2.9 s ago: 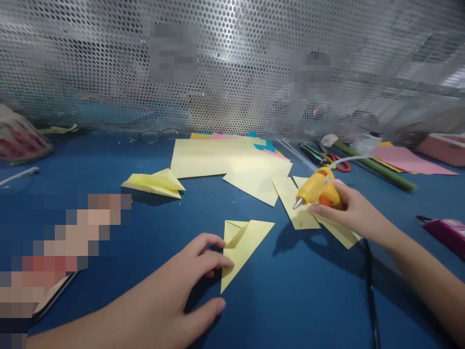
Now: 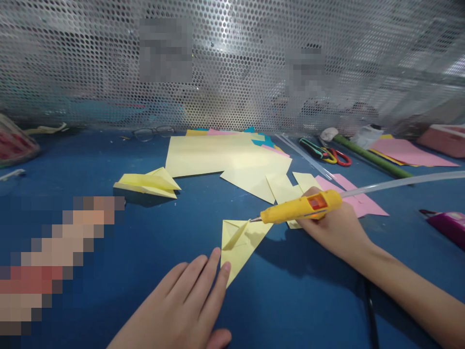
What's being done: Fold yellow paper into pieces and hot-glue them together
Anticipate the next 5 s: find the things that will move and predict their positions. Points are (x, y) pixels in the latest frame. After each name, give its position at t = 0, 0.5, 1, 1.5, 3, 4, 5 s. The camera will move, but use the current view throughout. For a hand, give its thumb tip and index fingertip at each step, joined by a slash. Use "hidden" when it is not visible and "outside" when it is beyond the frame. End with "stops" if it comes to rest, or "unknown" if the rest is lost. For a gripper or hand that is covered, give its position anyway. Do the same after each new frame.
yellow hot glue gun: (305, 207) (300, 230) (307, 214) (296, 226) (292, 228) (301, 218) (375, 183)
left hand: (232, 318)/(224, 273) (237, 318)/(227, 271) (236, 322)/(225, 274) (235, 321)/(226, 275) (229, 314)/(227, 270) (230, 316)/(226, 271) (202, 272)/(221, 252)
right hand: (300, 211)/(303, 212) (295, 222)/(297, 226) (303, 213)/(305, 215) (295, 219)/(297, 223) (293, 220)/(295, 225) (300, 213)/(298, 215) (364, 173)/(366, 169)

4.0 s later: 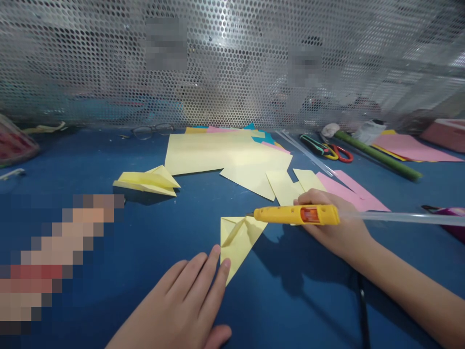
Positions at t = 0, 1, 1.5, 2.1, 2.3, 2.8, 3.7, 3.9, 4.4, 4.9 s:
yellow hot glue gun: (301, 214) (377, 179) (371, 184) stops
folded yellow paper triangle: (238, 241) (243, 241) (245, 239) (244, 235) (244, 234) (242, 234) (239, 239) stops
left hand: (230, 312)/(226, 268) (201, 268)/(221, 249) (203, 266)/(234, 228) (224, 290)/(248, 256) (235, 302)/(250, 256) (227, 300)/(250, 255) (228, 307)/(246, 254) (227, 305)/(241, 255) (215, 307)/(240, 260) (234, 283)/(243, 270)
right hand: (300, 210)/(298, 211) (366, 168)/(368, 165) (293, 202)/(282, 187) (273, 240)/(254, 238) (270, 245)/(255, 244) (272, 249)/(251, 247) (265, 248)/(242, 251) (269, 245)/(239, 248) (266, 250)/(236, 247) (277, 247)/(240, 252)

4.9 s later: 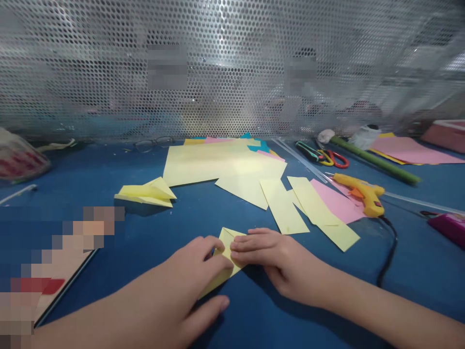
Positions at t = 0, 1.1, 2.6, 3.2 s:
folded yellow paper triangle: (227, 252) (159, 151) (144, 194) (144, 195)
yellow paper strip: (283, 207) (292, 190) (297, 202) (297, 202)
left hand: (219, 295)/(230, 281) (138, 173)/(149, 181) (156, 190)/(157, 180) (163, 191)/(168, 177)
right hand: (264, 258)/(228, 263) (285, 208)/(272, 195) (237, 202)/(241, 191) (231, 206)/(233, 197)

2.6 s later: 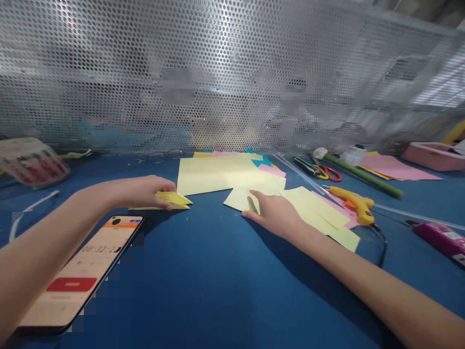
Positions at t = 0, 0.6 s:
left hand: (179, 196)/(178, 188) (185, 197)/(188, 185)

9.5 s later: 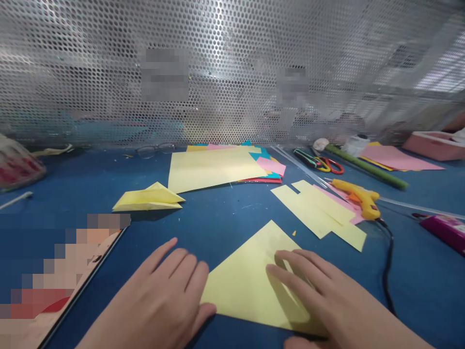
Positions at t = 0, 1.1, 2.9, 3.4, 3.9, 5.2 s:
angled yellow paper sheet: (258, 281) (231, 278) (227, 275) (232, 271) (238, 278) (229, 270)
left hand: (208, 291)/(203, 288) (190, 264)/(204, 219) unknown

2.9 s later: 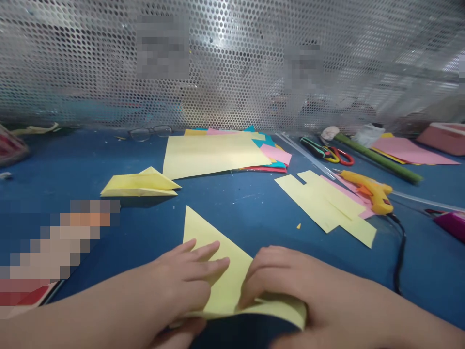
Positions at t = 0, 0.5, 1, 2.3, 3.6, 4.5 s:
angled yellow paper sheet: (225, 271) (230, 268) (237, 275) (227, 265) stops
right hand: (264, 346)/(244, 315) (261, 287)/(231, 241) (258, 279)/(236, 251) (265, 253)/(239, 240) (259, 259)/(245, 267) (267, 288)/(255, 300)

